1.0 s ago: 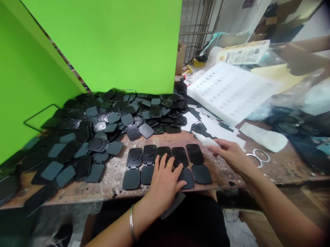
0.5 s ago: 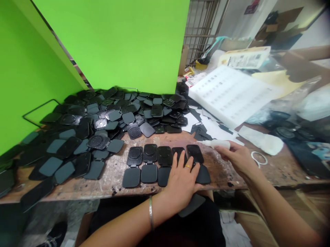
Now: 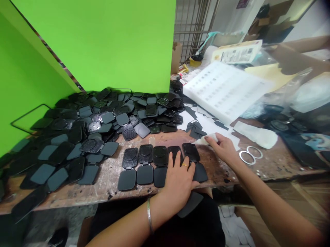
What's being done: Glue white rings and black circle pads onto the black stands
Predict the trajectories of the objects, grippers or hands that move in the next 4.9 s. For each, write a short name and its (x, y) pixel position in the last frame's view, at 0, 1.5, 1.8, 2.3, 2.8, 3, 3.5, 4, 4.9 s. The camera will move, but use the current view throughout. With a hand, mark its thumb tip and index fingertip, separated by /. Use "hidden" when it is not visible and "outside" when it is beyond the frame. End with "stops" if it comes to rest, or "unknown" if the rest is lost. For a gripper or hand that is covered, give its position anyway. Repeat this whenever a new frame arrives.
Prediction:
small white glue bottle: (209, 139) (206, 141) (197, 142) (205, 140) (195, 139) (200, 145) (201, 137) (197, 139) (189, 143)
left hand: (200, 182)/(195, 163) (199, 181)/(194, 163) (200, 181)/(194, 163) (199, 181)/(195, 163) (200, 180)/(194, 163) (200, 181)/(195, 163) (200, 180)/(195, 164) (194, 182)/(190, 160) (182, 182)/(175, 162)
right hand: (206, 137)/(215, 145) (202, 139)/(214, 144) (193, 142)/(203, 146) (200, 138)/(213, 143) (191, 137)/(202, 142) (195, 143)/(206, 148) (197, 135)/(209, 140) unknown

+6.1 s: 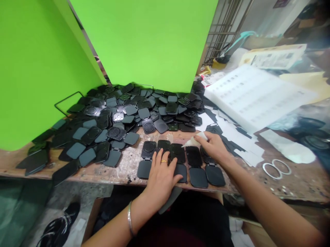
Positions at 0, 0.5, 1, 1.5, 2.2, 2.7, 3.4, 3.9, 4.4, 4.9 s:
small white glue bottle: (196, 140) (190, 138) (179, 139) (190, 142) (171, 133) (161, 139) (166, 134) (153, 135) (144, 143) (160, 141)
left hand: (179, 175)/(177, 158) (179, 177)/(176, 158) (180, 178)/(176, 159) (179, 179)/(176, 158) (166, 173)/(163, 157) (168, 173)/(163, 158) (153, 169)/(151, 155) (151, 171)/(148, 159) stops
right hand: (195, 136)/(197, 142) (187, 135)/(196, 141) (178, 138)/(184, 142) (186, 140)/(193, 145) (170, 132)/(178, 136) (160, 138)/(168, 141) (163, 132)/(170, 138) (152, 133)/(159, 138) (144, 141)/(152, 144) (159, 139)/(166, 145)

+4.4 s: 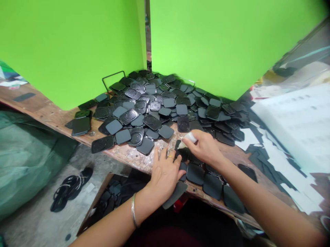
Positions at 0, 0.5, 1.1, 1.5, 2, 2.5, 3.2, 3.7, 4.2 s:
small white glue bottle: (188, 140) (208, 144) (294, 180) (306, 193) outside outside stops
white foam tray: (303, 126) (303, 126) (303, 126) (303, 126) (303, 126) (303, 126) (303, 126) (317, 121) outside
left hand: (184, 170)/(181, 156) (181, 169)/(180, 156) (221, 178)/(220, 167) (236, 188)/(233, 179) (227, 170)/(216, 170) (210, 162)/(203, 165) (176, 153)/(174, 151) stops
right hand: (185, 138)/(193, 144) (202, 141)/(208, 149) (254, 179)/(241, 170) (266, 192)/(263, 188) outside (302, 175)/(295, 174) (287, 149)/(279, 148) (299, 138)/(293, 135) outside

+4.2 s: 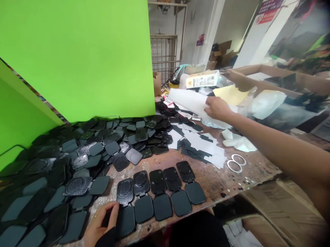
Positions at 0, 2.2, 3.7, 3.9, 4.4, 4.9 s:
white foam tray: (202, 106) (196, 119) stops
left hand: (118, 205)/(116, 203) (204, 140)/(199, 133) (188, 171)/(185, 157) (192, 141)/(188, 130) (195, 135)/(189, 129) (177, 170)/(173, 165)

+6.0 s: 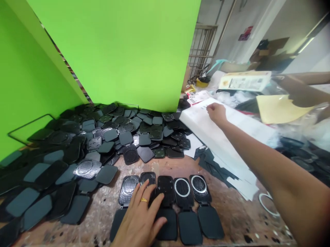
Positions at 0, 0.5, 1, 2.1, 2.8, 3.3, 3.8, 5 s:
white ring: hidden hidden (193, 122) (164, 188) stops
white ring: hidden hidden hidden hidden hidden hidden (211, 103) (146, 181)
left hand: (157, 213)/(163, 196) (152, 217)/(156, 200) (160, 222)/(164, 200) (155, 222)/(162, 200) (152, 215)/(161, 197) (134, 216)/(138, 199) (140, 223)/(146, 201) (142, 219)/(146, 199)
right hand: (209, 109)/(206, 109) (203, 109)/(203, 107) (191, 122)/(191, 118) (164, 189)/(160, 181) (178, 142)/(177, 145) unknown

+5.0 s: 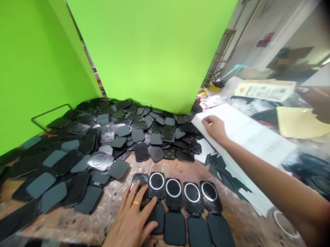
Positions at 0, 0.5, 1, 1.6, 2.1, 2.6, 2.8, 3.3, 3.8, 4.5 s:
white foam tray: (243, 137) (243, 137) (243, 137) (243, 137) (243, 137) (243, 137) (243, 137) (243, 137) (239, 134) outside
left hand: (149, 216)/(156, 198) (149, 215)/(155, 198) (141, 216)/(145, 195) (138, 224)/(140, 202) (137, 223)/(140, 201) (137, 222)/(140, 200) (137, 221)/(140, 199) (133, 205)/(137, 188) (145, 209)/(148, 190) (142, 224)/(149, 205)

